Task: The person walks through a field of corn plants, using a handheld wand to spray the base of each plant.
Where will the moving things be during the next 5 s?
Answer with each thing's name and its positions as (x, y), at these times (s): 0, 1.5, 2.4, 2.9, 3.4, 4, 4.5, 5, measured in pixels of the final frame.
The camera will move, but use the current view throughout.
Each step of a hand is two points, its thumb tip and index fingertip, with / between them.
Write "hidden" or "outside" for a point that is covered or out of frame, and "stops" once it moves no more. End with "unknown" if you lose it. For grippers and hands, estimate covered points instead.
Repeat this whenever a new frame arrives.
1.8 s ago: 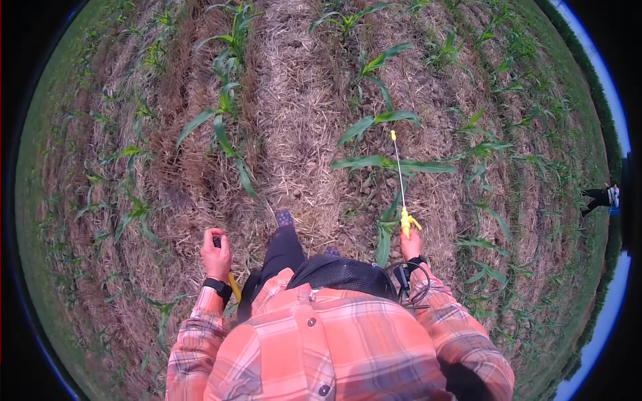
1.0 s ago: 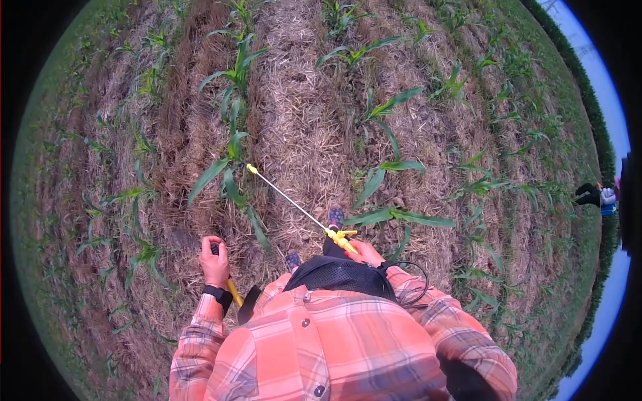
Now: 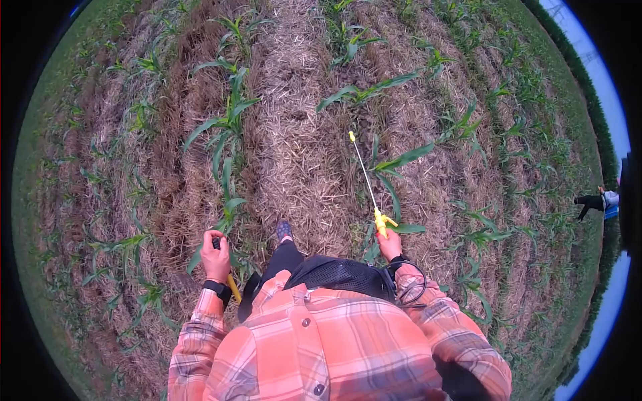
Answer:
yellow spray wand with metal rod: (370, 189) (373, 82) (264, 39) (332, 18) (360, 12) outside outside outside
yellow pump lever with black grip: (230, 278) (215, 94) (200, 41) (231, 6) outside outside outside outside
left hand: (222, 237)/(219, 236) (219, 71)/(218, 71) (205, 29)/(204, 29) outside outside outside outside outside
right hand: (378, 233)/(380, 232) (374, 109)/(375, 112) (294, 49)/(294, 50) (337, 32)/(340, 34) (357, 24)/(358, 25) outside outside outside

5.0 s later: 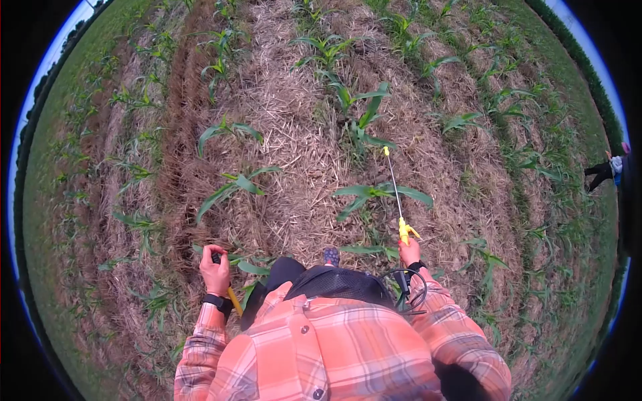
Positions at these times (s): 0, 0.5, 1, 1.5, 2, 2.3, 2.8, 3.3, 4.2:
yellow spray wand with metal rod: (398, 200) (331, 165) (247, 150) (321, 92) (360, 69) (309, 62) (245, 57) (300, 22) (294, 6)
yellow pump lever with black grip: (230, 290) (199, 231) (182, 194) (197, 125) (203, 94) (196, 82) (194, 63) (221, 20) (209, 8)
left hand: (223, 256)/(220, 253) (196, 200)/(195, 197) (180, 169)/(180, 164) (199, 104)/(198, 101) (205, 78)/(205, 76) (199, 70)/(198, 68) (197, 54)/(197, 52) (223, 14)/(222, 12) (212, 4)/(211, 4)
right hand: (397, 242)/(399, 244) (347, 206)/(351, 205) (288, 174)/(289, 171) (336, 120)/(339, 121) (360, 92)/(361, 95) (320, 81)/(322, 83) (278, 57)/(277, 60) (313, 32)/(315, 33) (299, 13)/(301, 15)

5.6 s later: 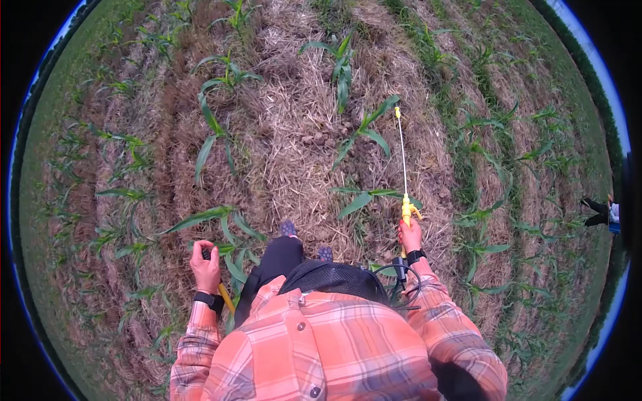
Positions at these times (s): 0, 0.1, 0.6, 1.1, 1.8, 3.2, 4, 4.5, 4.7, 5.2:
yellow spray wand with metal rod: (405, 176) (399, 171) (294, 148) (266, 135) (378, 61) (267, 17) outside outside outside outside
yellow pump lever with black grip: (222, 288) (218, 274) (190, 217) (181, 176) (214, 89) (209, 17) outside outside outside outside
left hand: (214, 247)/(210, 246) (213, 233)/(210, 232) (189, 180)/(186, 180) (184, 144)/(181, 144) (220, 66)/(218, 65) (212, 10)/(211, 10) outside outside outside outside
right hand: (400, 221)/(400, 223) (396, 214)/(396, 217) (327, 189)/(330, 185) (308, 162)/(308, 158) (379, 92)/(380, 95) (291, 23)/(292, 25) (350, 0)/(351, 1) outside outside outside

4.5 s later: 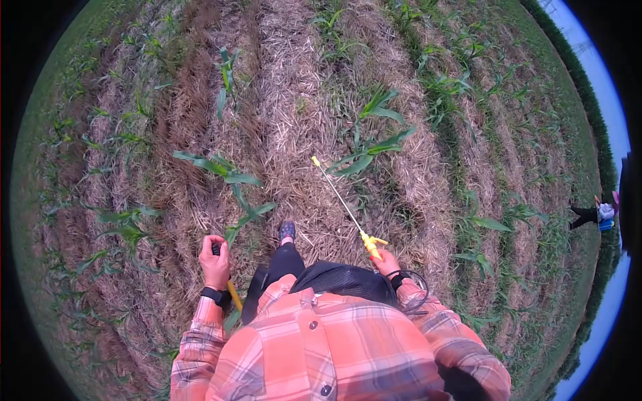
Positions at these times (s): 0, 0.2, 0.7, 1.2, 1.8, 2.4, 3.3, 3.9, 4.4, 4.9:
yellow spray wand with metal rod: (348, 212) (300, 189) (292, 146) (390, 109) (373, 84) (263, 64) (371, 27) (297, 5) (265, 6) outside
yellow pump lever with black grip: (230, 285) (210, 256) (199, 200) (237, 132) (233, 95) (184, 39) outside (232, 12) outside outside
left hand: (225, 243)/(222, 242) (207, 216)/(204, 215) (201, 157)/(198, 156) (241, 95)/(238, 94) (238, 69)/(235, 67) (189, 28)/(186, 28) outside (235, 4)/(233, 4) outside outside
right hand: (372, 256)/(373, 254) (342, 234)/(342, 229) (332, 185)/(332, 182) (392, 148)/(392, 151) (379, 120)/(380, 125) (303, 78)/(306, 80) (372, 42)/(372, 46) (315, 13)/(318, 17) (294, 5)/(295, 10) outside

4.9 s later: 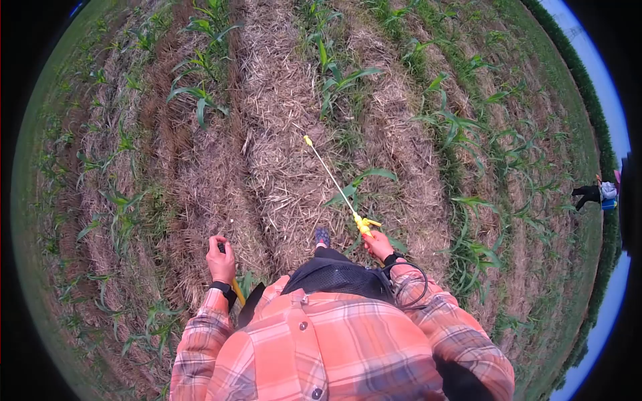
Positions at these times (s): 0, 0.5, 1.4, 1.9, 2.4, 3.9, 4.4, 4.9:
yellow spray wand with metal rod: (341, 191) (398, 163) (245, 118) (300, 57) (361, 40) outside outside outside
yellow pump lever with black grip: (234, 282) (213, 236) (156, 138) (199, 86) (188, 24) outside outside outside
left hand: (226, 243)/(223, 241) (204, 190)/(201, 190) (160, 110)/(157, 111) (203, 67)/(200, 66) (190, 15)/(188, 15) outside outside outside
right hand: (363, 234)/(365, 239) (399, 198)/(398, 206) (290, 130)/(294, 135) (321, 80)/(324, 86) (362, 61)/(361, 66) outside/(314, 2) outside outside

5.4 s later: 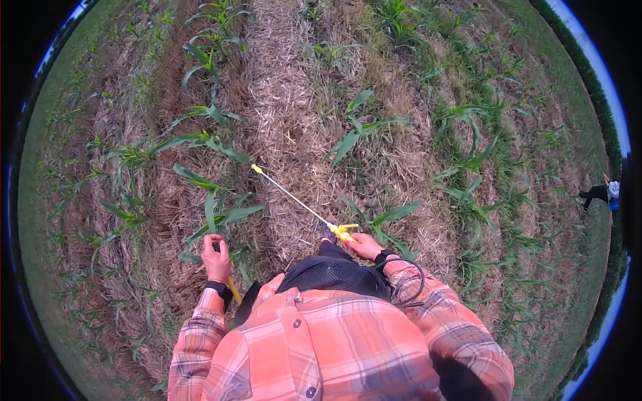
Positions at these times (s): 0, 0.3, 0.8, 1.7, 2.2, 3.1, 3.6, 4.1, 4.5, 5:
yellow spray wand with metal rod: (305, 206) (357, 156) (388, 127) (243, 99) (308, 40) (299, 12) (243, 15) outside outside outside
yellow pump lever with black grip: (230, 282) (238, 250) (201, 204) (154, 110) (214, 61) (209, 23) outside outside outside outside
left hand: (221, 242)/(218, 240) (230, 208)/(228, 207) (194, 163)/(192, 162) (157, 89)/(155, 90) (217, 45)/(216, 44) (214, 15)/(213, 15) outside outside outside outside
right hand: (345, 244)/(348, 247) (378, 202)/(379, 207) (394, 166)/(393, 173) (283, 109)/(289, 116) (325, 60)/(326, 65) (309, 22)/(310, 25) (270, 12)/(273, 17) (301, 2)/(303, 5) outside outside

